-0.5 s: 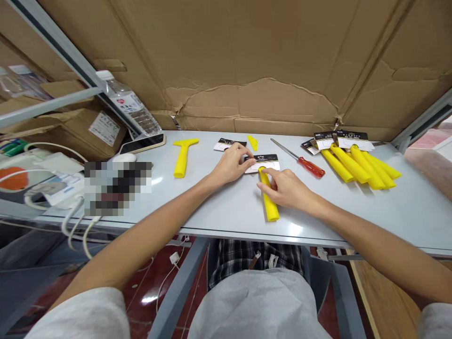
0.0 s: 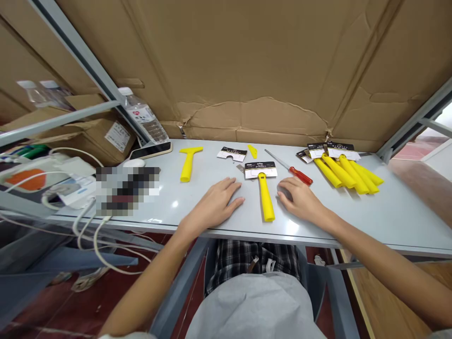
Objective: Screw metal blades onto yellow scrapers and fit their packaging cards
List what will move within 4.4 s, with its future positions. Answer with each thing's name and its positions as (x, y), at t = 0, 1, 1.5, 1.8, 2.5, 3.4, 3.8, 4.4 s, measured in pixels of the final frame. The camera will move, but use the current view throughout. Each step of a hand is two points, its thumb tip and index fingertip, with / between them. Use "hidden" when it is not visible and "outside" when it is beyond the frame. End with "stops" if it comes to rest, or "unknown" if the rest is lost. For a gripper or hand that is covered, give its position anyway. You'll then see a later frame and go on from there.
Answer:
yellow scraper with packaging card: (264, 188) (265, 189) (267, 190) (269, 192) (322, 164) (341, 165) stops
yellow scraper handle: (188, 163) (188, 163) (188, 163) (188, 163) (188, 163) (188, 163) (187, 165) (202, 181)
left hand: (243, 197)/(242, 185) (245, 202)/(244, 186) (244, 203)/(242, 186) (244, 202)/(242, 186) (244, 202)/(242, 186) (223, 162)/(221, 155) (199, 151)/(193, 146) (217, 166)/(215, 156)
right hand: (278, 193)/(276, 189) (268, 174)/(273, 177) (258, 181)/(262, 174) (263, 183)/(262, 177) (318, 152)/(314, 145) (288, 159)/(291, 154) (284, 166)/(285, 165) (285, 169)/(284, 169)

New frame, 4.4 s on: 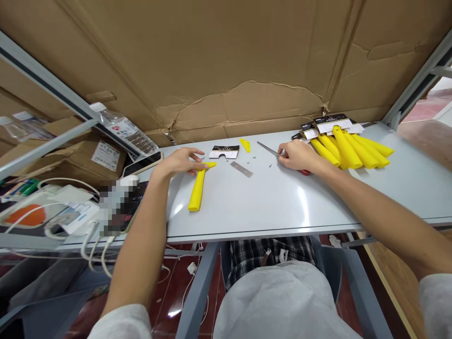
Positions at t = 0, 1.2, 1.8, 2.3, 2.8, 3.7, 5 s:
yellow scraper handle: (198, 185) (233, 185) (233, 185) (233, 185) (234, 185) (237, 195) (251, 192)
metal blade: (242, 169) (242, 169) (242, 169) (242, 169) (251, 168) (259, 146) (253, 151)
left hand: (210, 167)/(207, 157) (209, 141)/(215, 142) (224, 155)/(227, 152) (217, 152)/(221, 151) (227, 169)/(226, 164) (227, 177)/(230, 170) (249, 163)/(246, 157)
right hand: (282, 157)/(281, 156) (276, 142)/(272, 141) (275, 150)/(271, 148) (260, 172)/(252, 167) (264, 172)/(266, 173) (273, 155)/(272, 158) (264, 158)/(266, 158)

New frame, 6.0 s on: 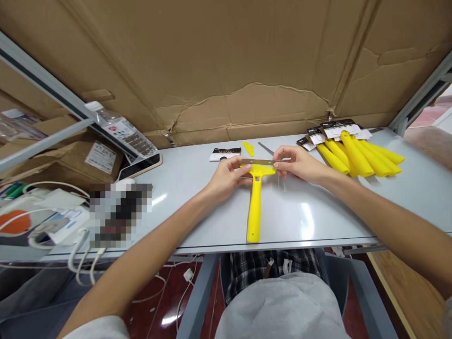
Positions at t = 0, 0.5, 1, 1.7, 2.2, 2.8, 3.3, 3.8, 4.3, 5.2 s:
yellow scraper handle: (256, 202) (253, 202) (255, 199) (252, 201) (251, 200) (248, 199) (249, 202) (255, 217) (254, 209) (248, 207)
metal blade: (257, 162) (257, 163) (259, 164) (260, 164) (258, 164) (260, 157) (272, 164) (274, 189) (262, 172) (258, 168)
left hand: (255, 165)/(250, 165) (254, 166)/(250, 164) (251, 166)/(251, 158) (250, 164)/(249, 159) (250, 163)/(248, 156) (250, 164)/(244, 155) (253, 167)/(249, 158) (269, 181)/(260, 175) (262, 173)/(253, 164) (260, 171)/(250, 158)
right hand: (271, 167)/(274, 163) (272, 167)/(270, 164) (279, 170)/(267, 168) (272, 170)/(269, 165) (270, 171)/(268, 167) (270, 165)/(270, 159) (281, 149)/(285, 135) (260, 174)/(257, 153) (263, 175)/(265, 172) (263, 177)/(264, 171)

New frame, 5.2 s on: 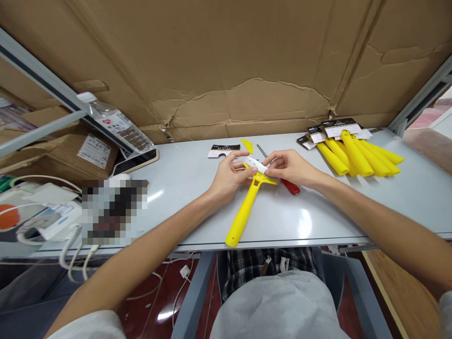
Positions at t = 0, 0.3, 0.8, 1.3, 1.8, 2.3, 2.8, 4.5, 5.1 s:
yellow scraper handle: (247, 205) (239, 200) (238, 196) (247, 199) (257, 202) (263, 200) (269, 197) (275, 191) (275, 194)
metal blade: (258, 166) (255, 166) (253, 162) (254, 164) (256, 165) (257, 165) (259, 162) (266, 159) (263, 162)
left hand: (260, 168)/(250, 155) (254, 165)/(245, 154) (249, 161)/(238, 150) (250, 163)/(240, 153) (248, 165)/(241, 155) (249, 166)/(242, 155) (246, 162)/(245, 153) unknown
right hand: (262, 175)/(264, 169) (262, 172)/(261, 171) (264, 161)/(266, 169) (260, 167)/(263, 167) (264, 168)/(264, 165) (269, 165)/(267, 161) (271, 162)/(270, 161) (278, 158)/(275, 149) (276, 161)/(273, 152)

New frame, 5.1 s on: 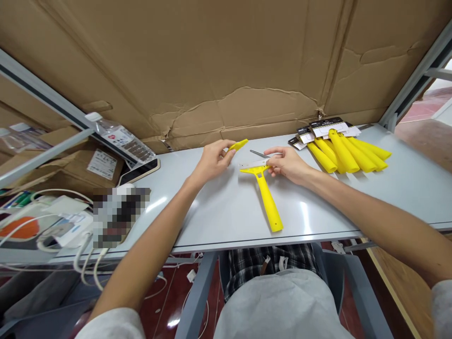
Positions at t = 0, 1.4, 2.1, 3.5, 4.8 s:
yellow scraper handle: (267, 195) (268, 193) (268, 194) (266, 192) (224, 176)
metal blade: (254, 165) hidden hidden (257, 157) (229, 143)
small yellow clamp plate: (239, 145) (257, 164) (256, 166) (256, 162) (228, 149)
left hand: (236, 150)/(239, 148) (251, 160)/(250, 162) (252, 168)/(244, 160) (248, 162)/(247, 157) (231, 152)/(230, 153)
right hand: (266, 164)/(264, 154) (268, 160)/(268, 155) (266, 152)/(264, 157) (266, 159)/(268, 152) (264, 173)/(256, 170)

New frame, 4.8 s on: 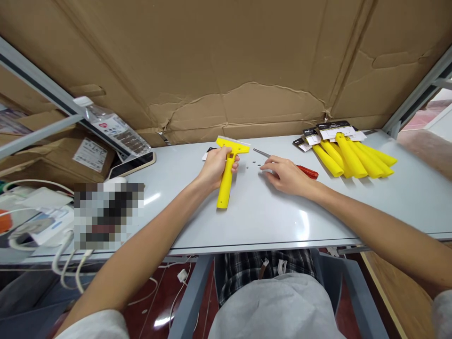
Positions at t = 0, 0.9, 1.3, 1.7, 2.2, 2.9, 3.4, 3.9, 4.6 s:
yellow scraper handle: (227, 174) (219, 168) (216, 166) (211, 163) (209, 163) (225, 175) (226, 179) (224, 183) (231, 194)
metal blade: (234, 140) (222, 133) (221, 132) (212, 130) (208, 131) (235, 143) (239, 147) (243, 149) (257, 163)
small yellow clamp plate: (233, 146) (222, 138) (219, 138) (211, 135) (209, 136) (234, 149) (238, 152) (240, 153) (254, 167)
red-handled screwdriver: (288, 164) (294, 150) (293, 156) stops
left hand: (235, 149)/(234, 150) (223, 142)/(221, 142) (220, 142)/(220, 141) (213, 139)/(212, 138) (210, 138)/(208, 138) (235, 151)/(233, 151) (239, 156)/(236, 154) (242, 160)/(240, 162) (252, 173)/(252, 178)
right hand: (269, 173)/(260, 170) (298, 153)/(291, 147) (295, 158)/(288, 153) (262, 160)/(257, 162) (233, 165)/(231, 168) (264, 167)/(257, 163) (270, 161)/(268, 160) (257, 167)/(256, 168) (257, 156)/(256, 157)

